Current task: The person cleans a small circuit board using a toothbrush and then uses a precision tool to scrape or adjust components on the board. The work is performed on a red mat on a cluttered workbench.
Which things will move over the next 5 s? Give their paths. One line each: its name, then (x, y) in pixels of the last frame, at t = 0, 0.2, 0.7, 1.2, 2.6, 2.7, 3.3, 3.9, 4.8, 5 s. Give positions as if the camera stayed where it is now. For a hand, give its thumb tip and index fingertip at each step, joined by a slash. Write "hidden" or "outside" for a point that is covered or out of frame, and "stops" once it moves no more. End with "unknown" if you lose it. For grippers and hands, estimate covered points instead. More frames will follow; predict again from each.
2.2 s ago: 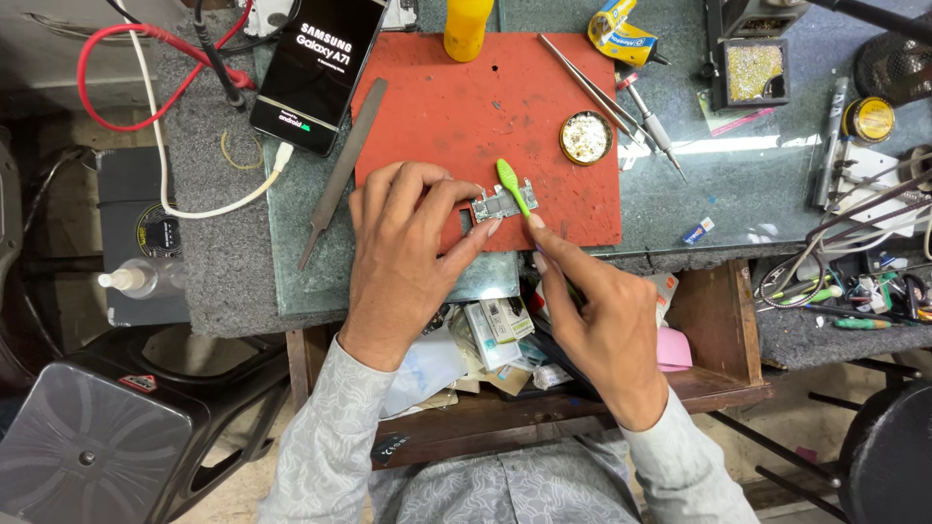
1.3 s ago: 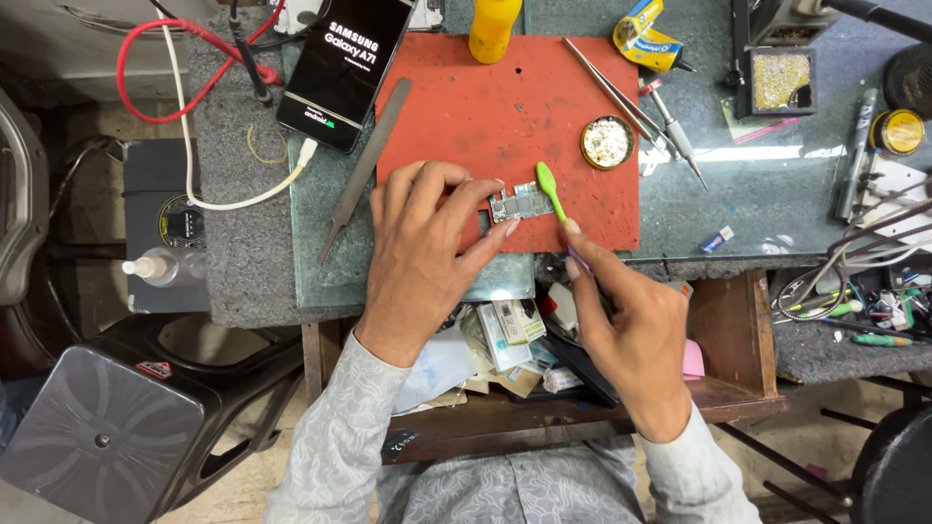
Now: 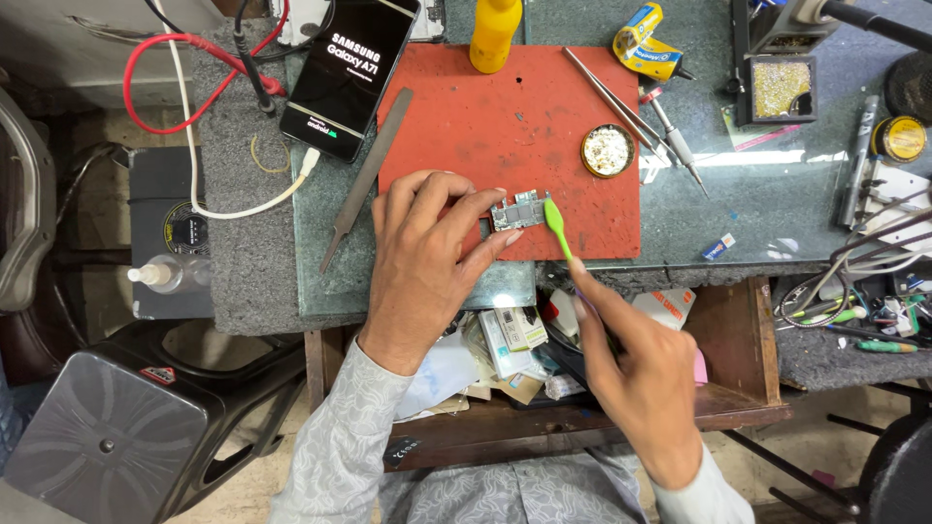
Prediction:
green and purple toothbrush: (580, 288) (570, 262) (576, 269) (577, 283) (584, 263) (588, 269) (574, 291) (571, 290) (568, 307) (546, 264)
right hand: (583, 304)/(580, 265) (572, 281)/(570, 243) (578, 289)/(575, 251) (580, 296)/(576, 261) (587, 283)/(585, 241) (591, 284)/(588, 244) (578, 309)/(575, 264) (574, 307)/(570, 264) (568, 318)/(561, 274) (558, 290)/(549, 250)

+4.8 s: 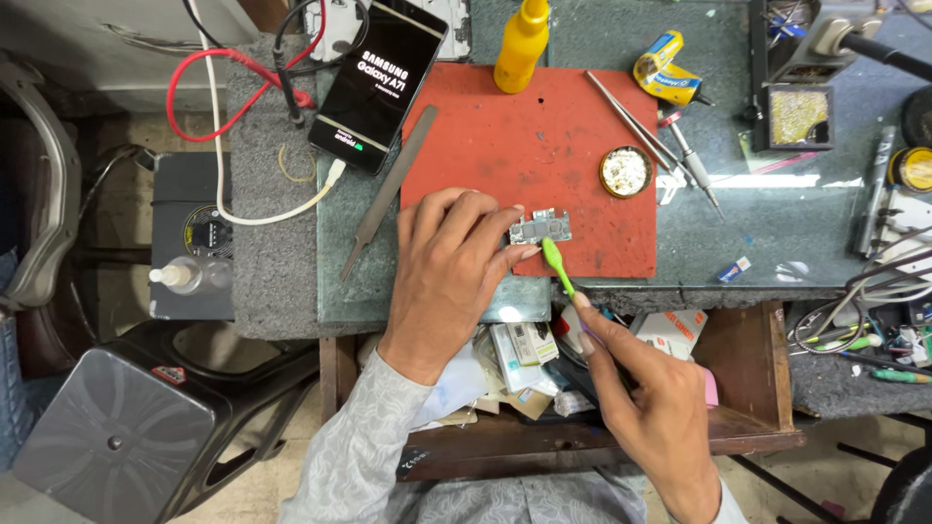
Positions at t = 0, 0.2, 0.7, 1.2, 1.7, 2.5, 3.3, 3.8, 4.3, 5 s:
green and purple toothbrush: (585, 323) (565, 282) (613, 304) (645, 277) (666, 246) hidden (591, 173) (665, 228) (739, 234) (672, 230)
small circuit board: (540, 229) (540, 228) (542, 229) (538, 225) (548, 230) hidden (550, 195) (566, 212) (579, 210) (552, 211)
left hand: (530, 255)/(517, 214) (531, 255)/(515, 215) (536, 269)/(514, 209) (532, 258)/(513, 209) (540, 257)/(525, 212) (520, 222)/(521, 185) (548, 226)/(547, 186) (559, 235)/(547, 193) (565, 236)/(555, 192) (541, 240)/(528, 192)
right hand: (586, 334)/(580, 291) (575, 306)/(568, 267) (612, 323)/(616, 277) (640, 290)/(648, 242) (678, 255)/(663, 210) (485, 155)/(466, 135) (528, 139)/(521, 117) (671, 233)/(661, 199) (725, 263)/(716, 224) (671, 243)/(676, 224)

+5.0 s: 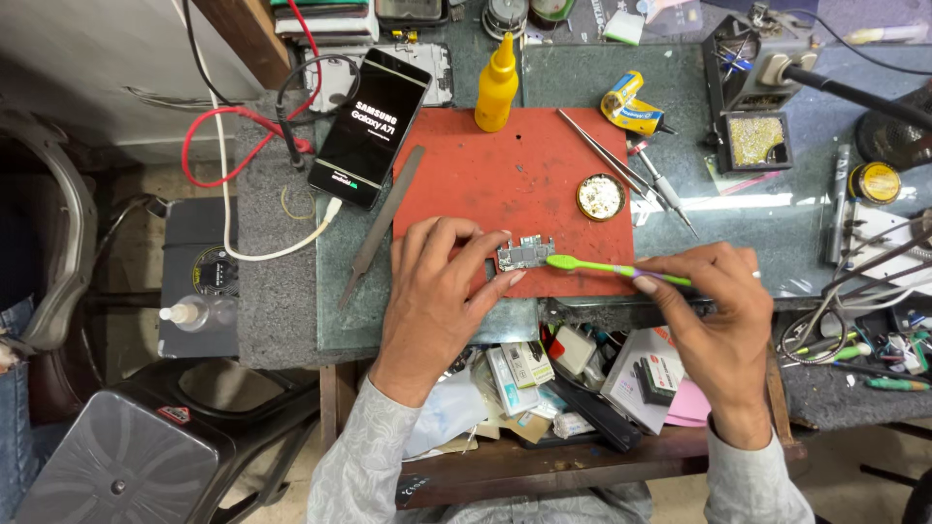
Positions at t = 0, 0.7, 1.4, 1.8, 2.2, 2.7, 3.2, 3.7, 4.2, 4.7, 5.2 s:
green and purple toothbrush: (633, 272) (622, 265) (577, 253) (593, 257) (607, 266) (749, 204) (731, 194) stops
small circuit board: (526, 255) (526, 251) (525, 252) (525, 254) (513, 254) (527, 251) (519, 263) (534, 288) (492, 270) (510, 281) (511, 280)
black soldering iron: (848, 92) (848, 92) (848, 92) (848, 92) (848, 92) (848, 92) (866, 93) (853, 82) (843, 74) (725, 277) (691, 267)
left hand: (517, 282)/(503, 238) (494, 278)/(505, 239) (510, 276)/(500, 231) (511, 274)/(500, 232) (504, 274)/(491, 234) (511, 276)/(495, 243) (502, 279)/(495, 258) (552, 317)/(551, 261) (505, 291)/(509, 243) (513, 295)/(516, 229) (491, 262)/(498, 205)
right hand: (640, 281)/(643, 264) (630, 271)/(627, 264) (598, 264)/(595, 258) (611, 266)/(608, 260) (617, 274)/(619, 264) (747, 220)/(760, 204) (842, 154)/(908, 123) (772, 57)/(771, 47) (870, 119)/(847, 109) (682, 216)/(666, 201) (634, 217)/(636, 197)

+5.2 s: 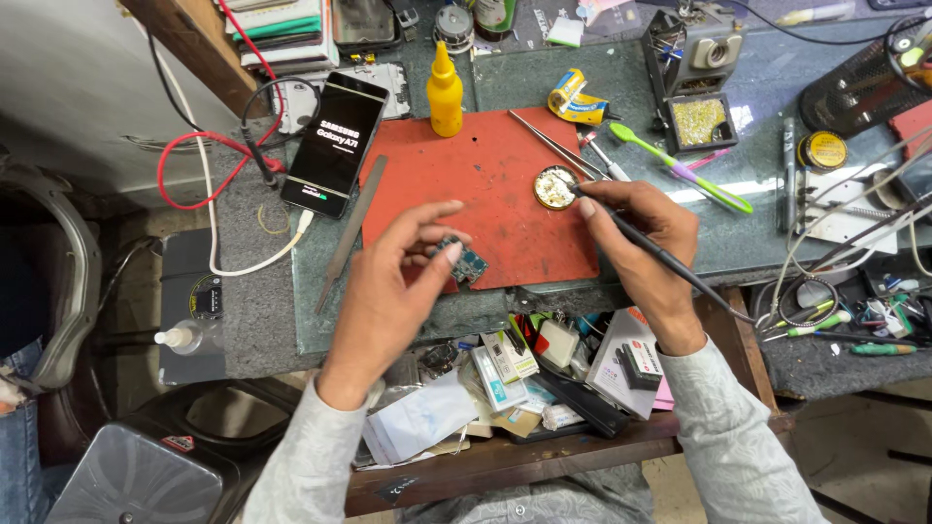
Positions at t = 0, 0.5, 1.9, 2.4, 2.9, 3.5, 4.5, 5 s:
small circuit board: (462, 261) (472, 237) (474, 231) (474, 231) (497, 232) stops
black soldering iron: (644, 242) (645, 227) (727, 230) (699, 219) (616, 260) (600, 268) stops
left hand: (455, 255)/(456, 204) (490, 209)/(499, 183) (456, 241)/(453, 184) (374, 183)/(392, 157) (482, 223)/(448, 202) (485, 229)/(449, 206) stops
right hand: (588, 205)/(588, 186) (597, 188)/(592, 191) (703, 169)/(700, 133) (660, 177)/(652, 148) (548, 249)/(547, 231) (536, 254)/(531, 241) stops

